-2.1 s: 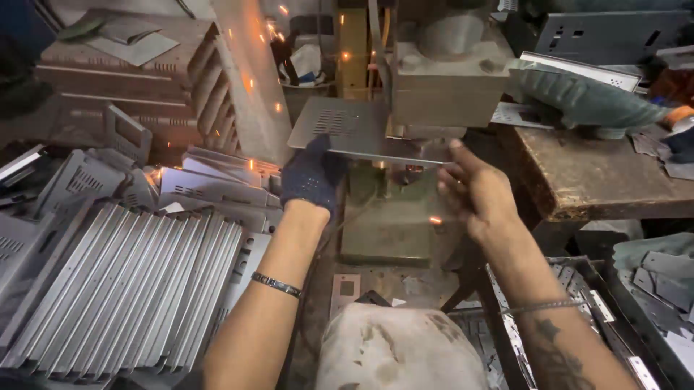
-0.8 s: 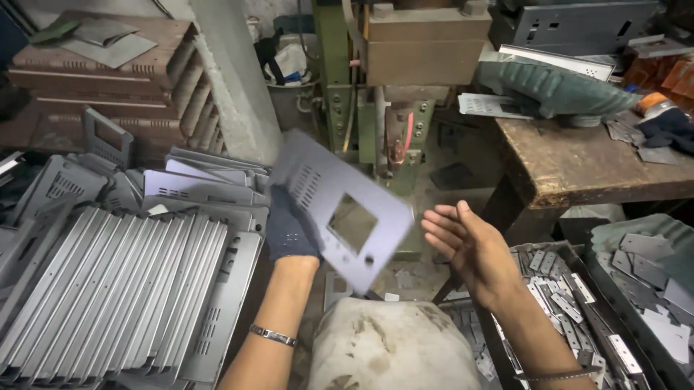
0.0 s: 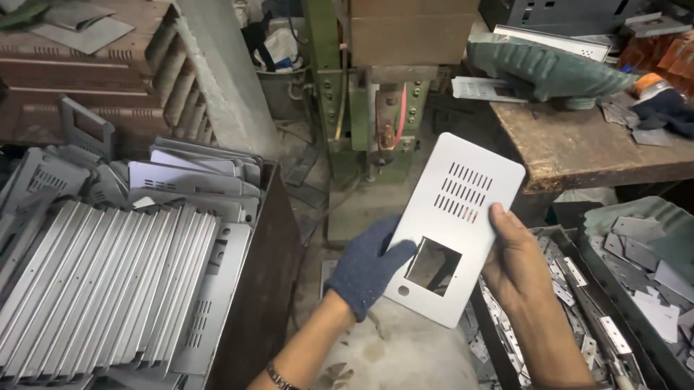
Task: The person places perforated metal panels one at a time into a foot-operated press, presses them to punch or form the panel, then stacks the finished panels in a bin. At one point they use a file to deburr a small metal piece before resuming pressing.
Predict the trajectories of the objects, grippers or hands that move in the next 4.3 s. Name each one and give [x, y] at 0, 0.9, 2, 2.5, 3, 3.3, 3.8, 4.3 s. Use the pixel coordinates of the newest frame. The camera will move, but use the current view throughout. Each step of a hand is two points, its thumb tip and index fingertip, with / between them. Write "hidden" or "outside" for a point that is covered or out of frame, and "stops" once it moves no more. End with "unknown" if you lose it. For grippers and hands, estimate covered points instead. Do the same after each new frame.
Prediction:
perforated metal panel with square cutout: [451, 230] [458, 233] [550, 292] [543, 286] stops
flat file with cream handle: [586, 300] [586, 300] hidden [615, 327] [586, 266] [437, 209] [401, 148] [397, 144]
left hand: [411, 247]/[409, 227] [411, 237]/[406, 245] [412, 295]/[419, 266] [410, 283]/[417, 259] [348, 204]/[358, 192] [406, 181]/[431, 178] [402, 128]/[411, 137] [397, 122]/[403, 142]
right hand: [495, 206]/[476, 196] [502, 212]/[490, 208] [562, 269]/[563, 260] [618, 384]/[636, 357] [613, 279]/[589, 280] [461, 217]/[424, 230] [412, 139]/[408, 158] [409, 133]/[404, 161]

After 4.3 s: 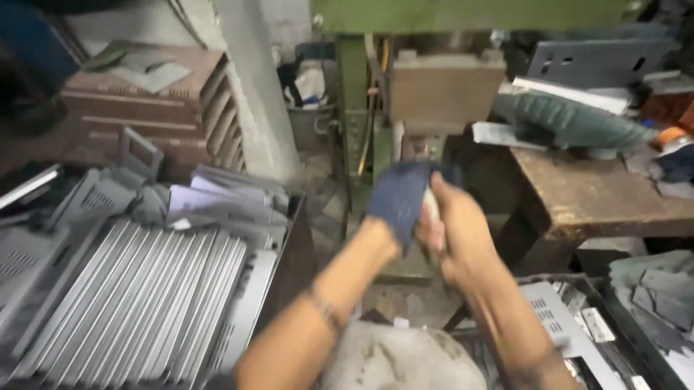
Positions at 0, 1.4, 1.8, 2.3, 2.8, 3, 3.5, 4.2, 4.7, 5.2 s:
flat file with cream handle: [428, 197] [498, 216] [441, 244] [461, 208] [483, 216] [468, 192] [518, 206] [524, 192] [458, 181] [485, 187]
left hand: [426, 175]/[432, 193] [479, 175]/[497, 192] [439, 233]/[445, 221] [423, 167]/[419, 162] [429, 165]/[424, 163] [420, 153]/[411, 143] [420, 143]/[429, 144] [407, 140]/[418, 138] [427, 154]/[433, 158] [421, 157]/[416, 151]
right hand: [438, 186]/[433, 212] [506, 194]/[484, 223] [456, 248]/[447, 262] [476, 215]/[461, 228] [501, 228]/[482, 239] [482, 198]/[474, 213] [541, 219]/[527, 232] [551, 200]/[544, 213] [477, 184]/[476, 200] [511, 188]/[516, 201]

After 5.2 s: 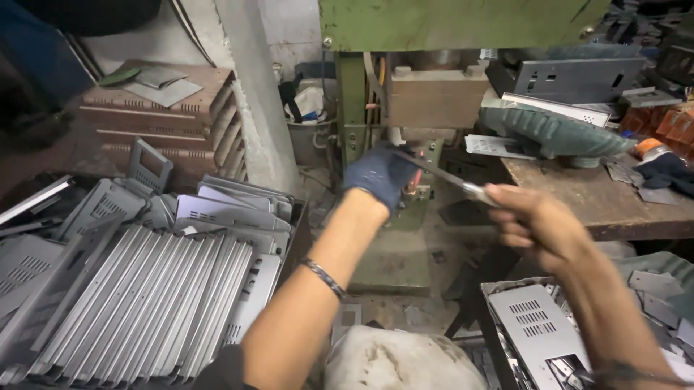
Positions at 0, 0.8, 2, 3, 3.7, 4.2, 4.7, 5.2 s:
flat file with cream handle: [466, 187] [472, 183] [466, 188] [451, 171] [438, 182] [444, 182] [443, 190] [441, 192]
left hand: [411, 162]/[406, 156] [416, 159]/[415, 154] [421, 143]/[430, 147] [424, 176]/[417, 176] [415, 171]/[408, 169] [422, 173]/[413, 174] [411, 155]/[410, 153] [421, 166]/[402, 164]
right hand: [491, 189]/[496, 201] [498, 185]/[505, 196] [492, 186]/[500, 201] [464, 176]/[467, 190] [453, 185]/[445, 196] [459, 192]/[460, 206] [459, 190]/[454, 202] [451, 191]/[447, 206]

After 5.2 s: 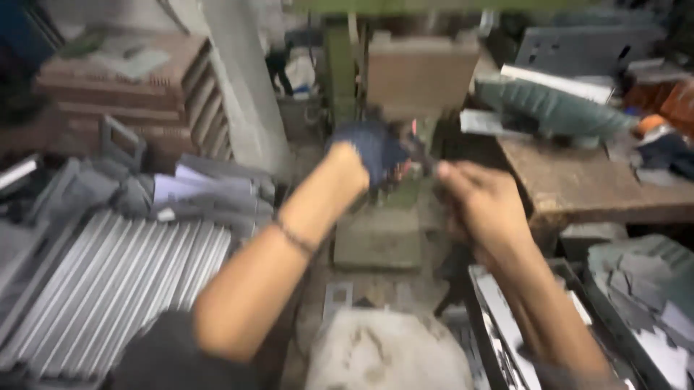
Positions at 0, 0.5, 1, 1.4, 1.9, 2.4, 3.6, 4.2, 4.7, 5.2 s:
perforated metal panel with square cutout: [503, 316] [503, 316] [503, 316] [503, 316] [553, 324] [557, 333] hidden hidden [418, 262] [384, 251]
flat file with cream handle: [429, 166] [424, 155] [417, 163] [663, 328] [652, 372] [652, 372] [652, 372] [652, 372] hidden hidden
small notched metal plate: hidden hidden hidden hidden hidden hidden [655, 324] [632, 297] [625, 290] [613, 235]
left hand: [411, 138]/[391, 135] [400, 141]/[395, 131] [389, 142]/[388, 143] [336, 223]/[347, 229] [417, 314]/[420, 316] [431, 353]/[439, 348] unknown
right hand: [439, 165]/[434, 182] [435, 156]/[429, 175] [434, 163]/[425, 172] [650, 354]/[667, 341] [566, 353]/[583, 341] [549, 323]/[561, 346] [659, 300]/[681, 298] [632, 301]/[658, 297] [633, 307]/[653, 313] [625, 262]/[629, 267]

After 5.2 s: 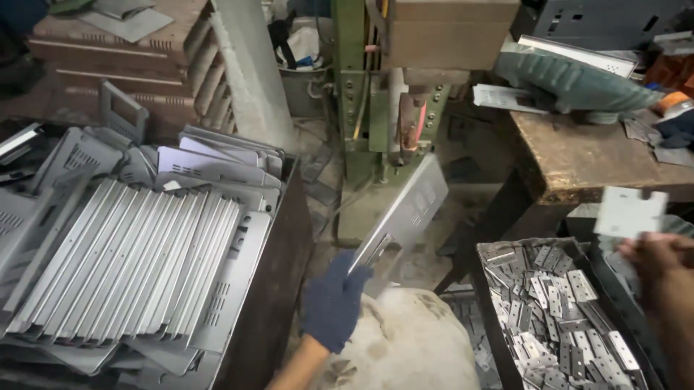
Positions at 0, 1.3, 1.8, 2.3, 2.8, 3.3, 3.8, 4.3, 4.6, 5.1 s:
perforated metal panel with square cutout: [396, 225] [418, 196] [446, 192] [443, 198] [432, 215] [429, 217] [428, 216] [426, 216] [439, 211] [444, 137]
small notched metal plate: [630, 213] [516, 246] [432, 241] [436, 241] [420, 249] [416, 249] [415, 249] [413, 251] [429, 243] [446, 147]
left hand: [365, 273]/[362, 257] [351, 229]/[357, 207] [391, 255]/[395, 235] [403, 256]/[398, 237] [389, 261]/[386, 243] [385, 258]/[384, 243] [384, 259]/[381, 244] [383, 261]/[380, 245] [399, 253]/[395, 239] [422, 160]/[415, 147]
right hand: [640, 241]/[644, 246] [547, 267]/[553, 267] [449, 259]/[453, 257] [451, 259]/[460, 264] [451, 241]/[459, 232] [449, 240]/[456, 234] [446, 241]/[455, 235] [445, 242]/[452, 235] [462, 235]/[467, 228] [479, 134]/[484, 135]

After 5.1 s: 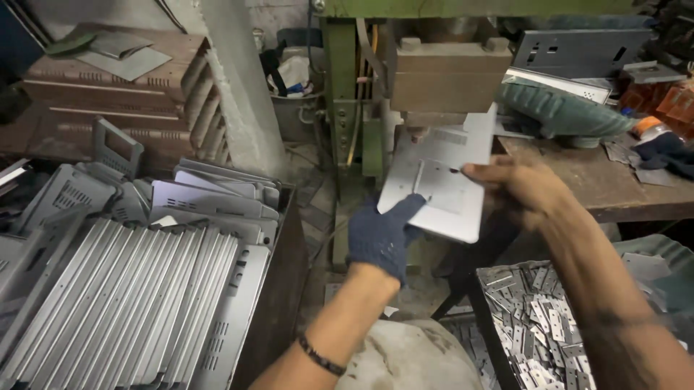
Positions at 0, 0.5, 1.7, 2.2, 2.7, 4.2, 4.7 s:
perforated metal panel with square cutout: [439, 177] [420, 164] [420, 159] [418, 168] [422, 154] [200, 293] [200, 293]
small notched metal plate: [441, 186] [426, 169] [428, 159] [428, 166] [432, 151] hidden hidden
left hand: [419, 199]/[411, 185] [406, 181]/[391, 175] [407, 172]/[400, 164] [401, 177]/[397, 167] [386, 166]/[384, 155] [21, 226]/[8, 217] [7, 239]/outside
right hand: [470, 171]/[474, 171] [447, 151]/[450, 149] [450, 143]/[454, 146] [456, 144]/[450, 139] [459, 129]/[458, 128] unknown

